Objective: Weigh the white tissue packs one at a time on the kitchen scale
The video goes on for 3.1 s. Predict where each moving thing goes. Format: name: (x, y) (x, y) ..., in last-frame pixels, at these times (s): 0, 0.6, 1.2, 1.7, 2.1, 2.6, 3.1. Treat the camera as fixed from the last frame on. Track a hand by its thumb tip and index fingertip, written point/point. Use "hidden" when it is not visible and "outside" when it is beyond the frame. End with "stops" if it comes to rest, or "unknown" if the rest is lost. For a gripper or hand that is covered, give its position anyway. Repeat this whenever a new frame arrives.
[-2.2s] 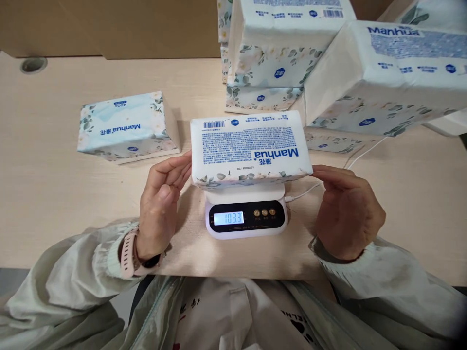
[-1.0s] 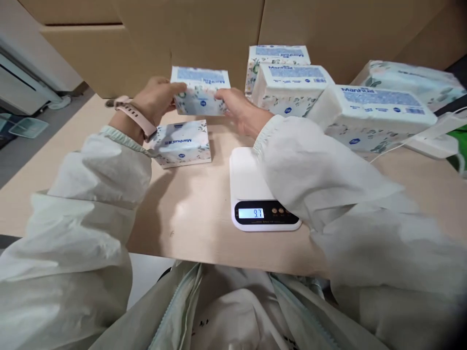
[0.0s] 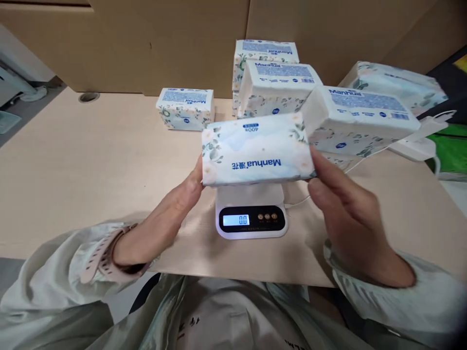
white Manhua tissue pack: (256, 150) (258, 161) stops
left hand: (199, 177)/(228, 143) (185, 176)/(211, 152) (182, 176)/(213, 154) (186, 177)/(215, 157) stops
right hand: (303, 182)/(305, 143) (311, 186)/(303, 157) (308, 189)/(308, 159) (308, 187)/(301, 159) (308, 188)/(305, 159) stops

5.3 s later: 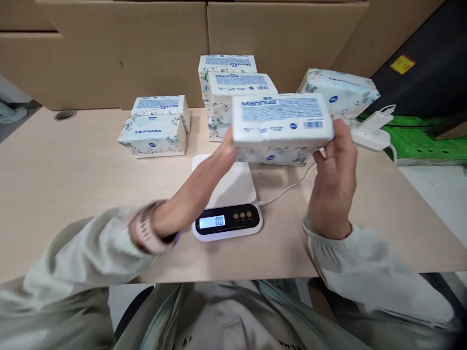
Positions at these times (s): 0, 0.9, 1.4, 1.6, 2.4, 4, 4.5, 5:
white Manhua tissue pack: (282, 126) (225, 162) (225, 162) (225, 162) (225, 162) (149, 89) stops
white Manhua tissue pack: (291, 143) (291, 143) (291, 143) (291, 143) (291, 143) (291, 143) (291, 143) (303, 142)
left hand: (241, 144)/(264, 123) (159, 188)/(176, 168) (151, 179)/(175, 174) (148, 176)/(171, 173) (140, 182)/(170, 175) (127, 90)/(118, 86) (245, 133)/(253, 144) (283, 146)/(295, 137)
right hand: (320, 166)/(339, 117) (278, 188)/(282, 157) (286, 177)/(279, 156) (284, 176)/(274, 158) (267, 177)/(264, 162) (177, 99)/(172, 82) (356, 142)/(334, 136) (340, 149)/(334, 135)

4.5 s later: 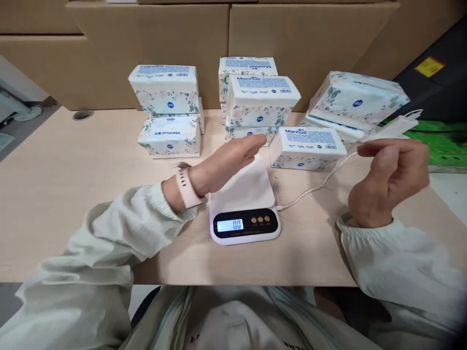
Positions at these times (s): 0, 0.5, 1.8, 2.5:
white Manhua tissue pack: (308, 148) (328, 148) (248, 170) (248, 170)
left hand: (271, 138)/(277, 149) (312, 152)/(322, 143) (188, 200)/(194, 170) (195, 201)/(203, 182)
right hand: (389, 150)/(364, 143) (366, 156)/(358, 141) (313, 191)/(298, 174) (313, 185)/(292, 190)

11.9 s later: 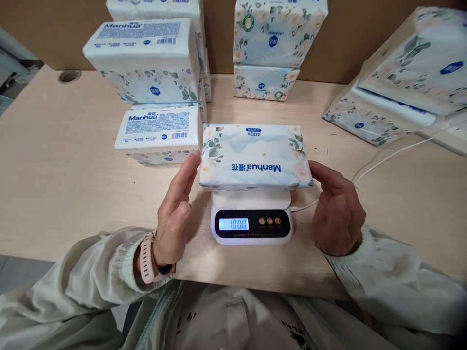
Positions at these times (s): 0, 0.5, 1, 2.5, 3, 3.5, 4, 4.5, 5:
white Manhua tissue pack: (255, 157) (255, 158) (257, 157) (122, 103) stops
white Manhua tissue pack: (277, 33) (277, 33) (277, 33) hidden (311, 69) (338, 89) (264, 174) stops
white Manhua tissue pack: (265, 83) (265, 83) (265, 83) hidden (292, 124) (299, 121) (308, 117) stops
left hand: (189, 203)/(195, 158) (190, 202)/(195, 158) (198, 210)/(203, 160) unknown

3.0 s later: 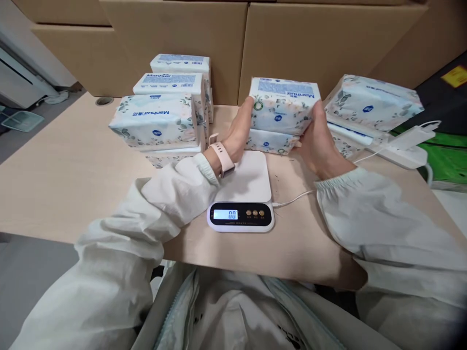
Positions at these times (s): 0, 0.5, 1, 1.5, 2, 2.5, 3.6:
white Manhua tissue pack: (283, 105) (287, 117) (248, 170) stops
white Manhua tissue pack: (273, 141) (276, 138) (281, 135) stops
right hand: (316, 99)/(282, 107) (329, 152)/(295, 134) (292, 194)/(292, 163) (322, 183)/(314, 166) (316, 186)/(297, 177) (317, 187)/(290, 185) (310, 188)/(289, 183)

